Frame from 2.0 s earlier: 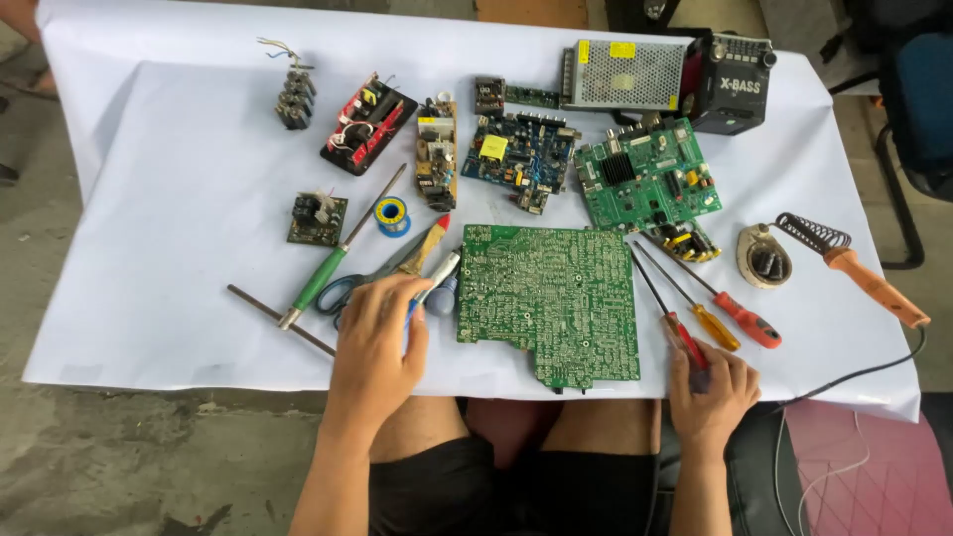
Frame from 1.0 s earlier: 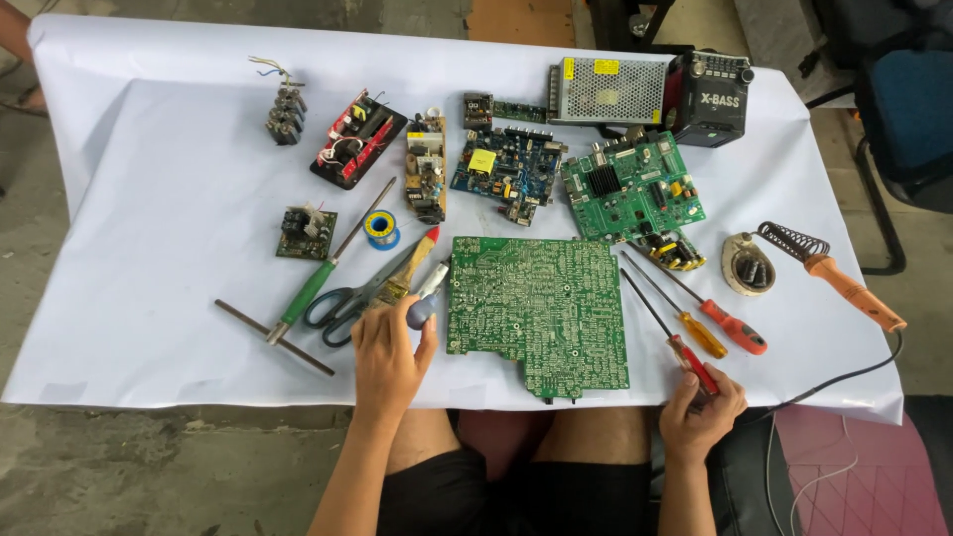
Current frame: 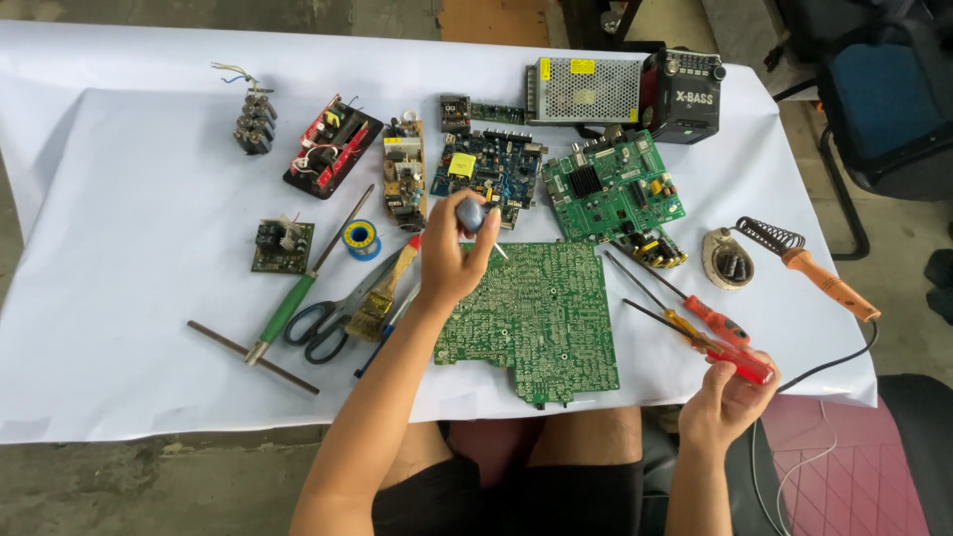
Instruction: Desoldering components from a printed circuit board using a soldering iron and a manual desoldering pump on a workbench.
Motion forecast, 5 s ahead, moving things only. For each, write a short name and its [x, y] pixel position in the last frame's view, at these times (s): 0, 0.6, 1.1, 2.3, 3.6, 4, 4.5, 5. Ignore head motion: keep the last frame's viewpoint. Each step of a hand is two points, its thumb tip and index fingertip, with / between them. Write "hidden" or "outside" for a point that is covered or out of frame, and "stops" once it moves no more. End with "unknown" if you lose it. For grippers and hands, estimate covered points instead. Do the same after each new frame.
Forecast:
screwdriver with round blue-grey handle: [474, 219] [477, 243] [484, 238] [491, 234] [503, 241] stops
screwdriver with translucent red handle and black shaft: [707, 347] [717, 245] [598, 201] [596, 203] [584, 222] [592, 221] stops
left hand: [500, 217]/[485, 203] [500, 246]/[488, 228] [506, 240]/[495, 222] [512, 242]/[503, 219] [520, 254]/[513, 226] stops
right hand: [730, 359]/[752, 351] [737, 248]/[711, 232] [589, 188]/[610, 170] [602, 188]/[619, 163] [583, 213]/[581, 205] [595, 209]/[589, 206] [599, 206]/[592, 200] [598, 202]/[580, 210]

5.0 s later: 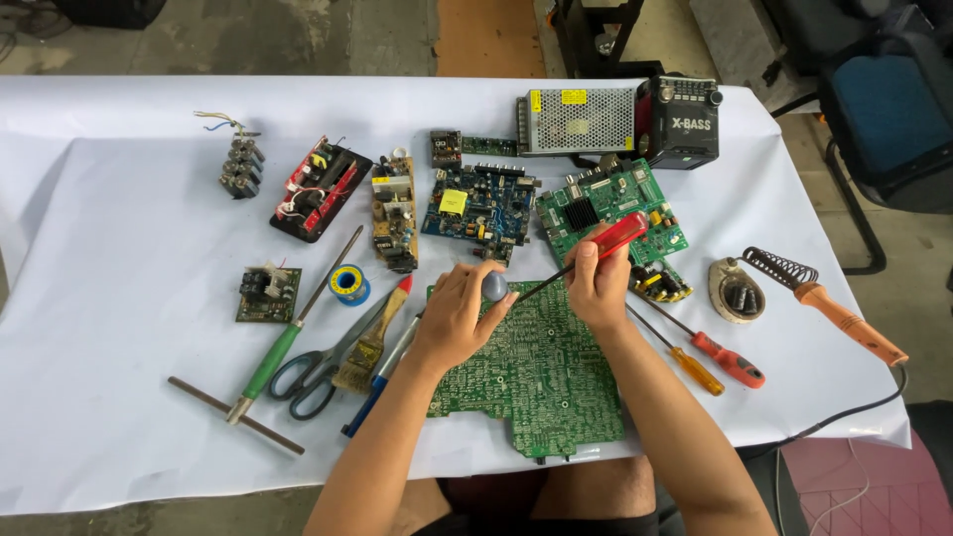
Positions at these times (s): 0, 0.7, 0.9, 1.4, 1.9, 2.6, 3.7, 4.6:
screwdriver with round blue-grey handle: [494, 287] [496, 288] [496, 289] [493, 285] [493, 285] [494, 286] [465, 277] [411, 369]
screwdriver with translucent red handle and black shaft: [588, 256] [589, 256] [593, 255] [605, 249] [593, 250] [595, 249] [631, 241] [636, 369]
left hand: [512, 298]/[505, 271] [512, 298]/[506, 272] [514, 299]/[506, 273] [510, 296]/[501, 270] [511, 296]/[502, 270] [514, 296]/[503, 270] [492, 280]/[474, 263] [439, 362]/[415, 373]
right hand: [593, 243]/[576, 249] [597, 239]/[579, 249] [601, 239]/[585, 247] [615, 236]/[595, 239] [599, 237]/[587, 239] [603, 237]/[589, 239] [643, 228]/[634, 226] [621, 392]/[621, 391]

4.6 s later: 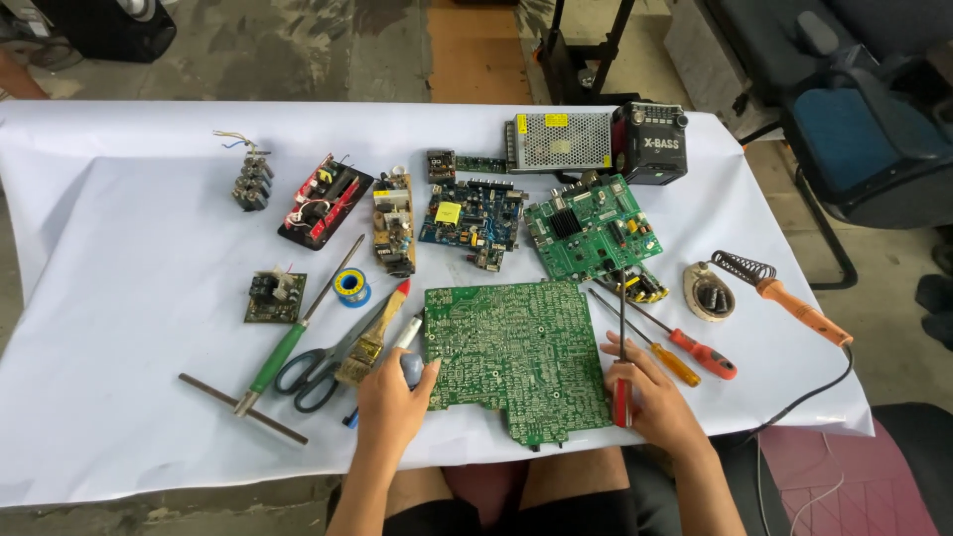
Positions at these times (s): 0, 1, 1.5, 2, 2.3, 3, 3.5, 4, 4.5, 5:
large circuit board, green on one side and brown on the other: [515, 359] [588, 342] [538, 374] [514, 377] stops
screwdriver with round blue-grey handle: [411, 369] [424, 392] [418, 420] [408, 420] [410, 413] [371, 418] [380, 392] [429, 450] [427, 446] [410, 438]
screwdriver with translucent red handle and black shaft: [622, 365] [726, 340] [657, 349] [616, 353] [608, 361] [614, 369] [614, 369] [612, 371] [604, 372] [614, 369]
blue and silver desoldering pump: [393, 354] [393, 354] [393, 354] [393, 354] [393, 354] [388, 379] [390, 348] stops
left hand: [438, 362]/[414, 374] [476, 392]/[451, 391] [457, 412]/[432, 428] [443, 411]/[419, 429] [442, 402]/[417, 419] [386, 412]/[371, 412] [397, 374]/[379, 386] [466, 454]/[430, 422] [462, 447]/[430, 441] [445, 436]/[421, 423]
right hand: [610, 387]/[609, 386] [703, 330]/[728, 358] [641, 342]/[659, 352] [596, 357]/[609, 358] [585, 370]/[597, 370] [595, 377]/[607, 380] [592, 378]/[602, 382] [586, 385]/[605, 385] [580, 387]/[594, 384] [597, 380]/[605, 379]

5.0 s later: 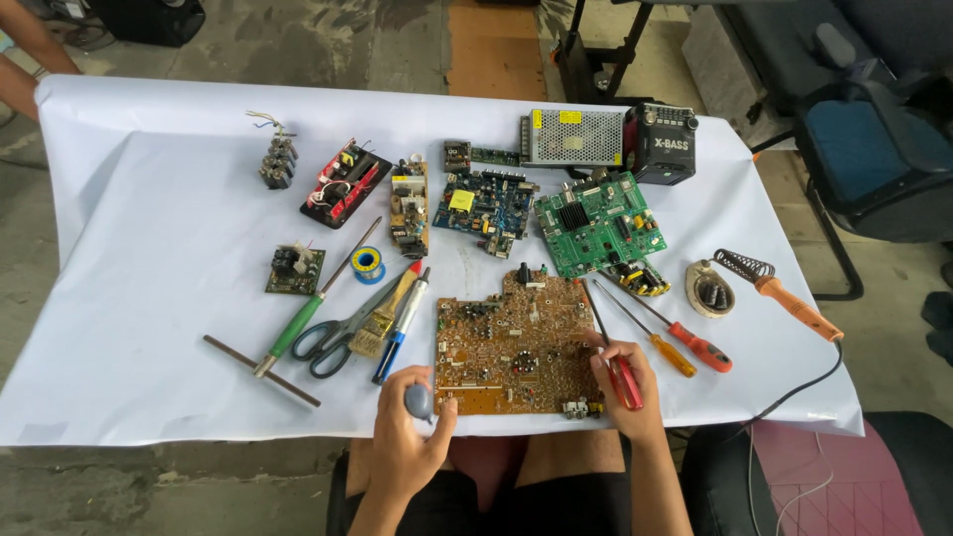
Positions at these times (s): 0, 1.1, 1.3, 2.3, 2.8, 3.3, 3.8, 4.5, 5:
screwdriver with round blue-grey handle: [418, 402] [514, 268] [511, 265] [508, 268] [516, 275] stops
screwdriver with translucent red handle and black shaft: [612, 351] [640, 356] [653, 335] [590, 252] [593, 250] stops
left hand: [451, 402]/[429, 389] [531, 281]/[522, 258] [527, 278]/[518, 256] [523, 275]/[519, 259] [528, 287]/[527, 266] stops
right hand: [596, 361]/[604, 360] [639, 347]/[624, 345] [665, 327]/[639, 326] [600, 237]/[572, 258] [608, 236]/[578, 253] [613, 234]/[583, 251] [614, 232]/[585, 248] [604, 232]/[578, 251] [604, 233]/[578, 251]

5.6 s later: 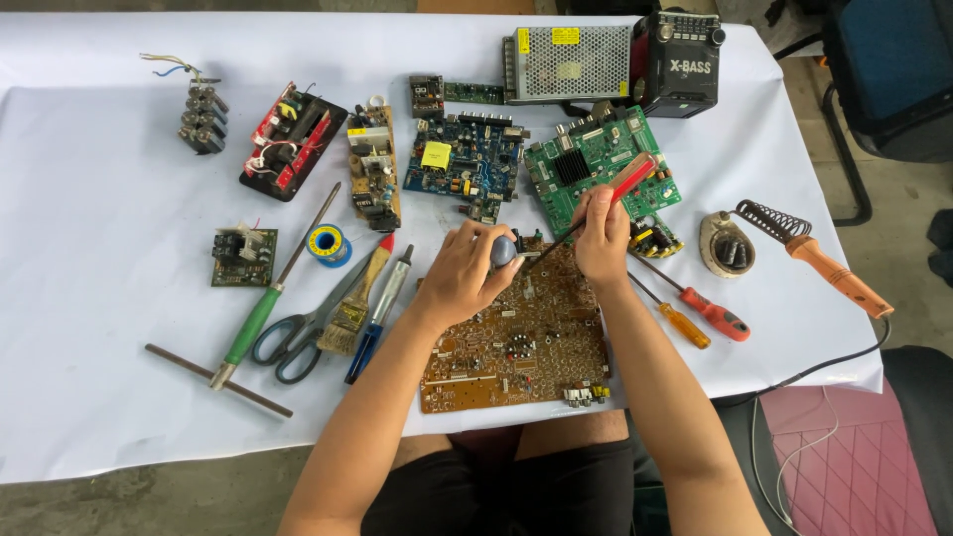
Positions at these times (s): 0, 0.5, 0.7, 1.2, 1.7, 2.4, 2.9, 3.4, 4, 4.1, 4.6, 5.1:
screwdriver with translucent red handle and black shaft: [597, 207] [596, 207] [599, 208] [588, 210] [590, 207] [588, 207] [589, 207] [584, 214] stops
right hand: [612, 191]/[579, 216] [609, 192]/[576, 218] [613, 193]/[578, 214] [594, 197]/[564, 217] [598, 196]/[566, 217] [597, 196]/[567, 214] [596, 195]/[566, 213] [593, 199]/[561, 223] [596, 198]/[565, 222] [581, 204]/[555, 227] stops

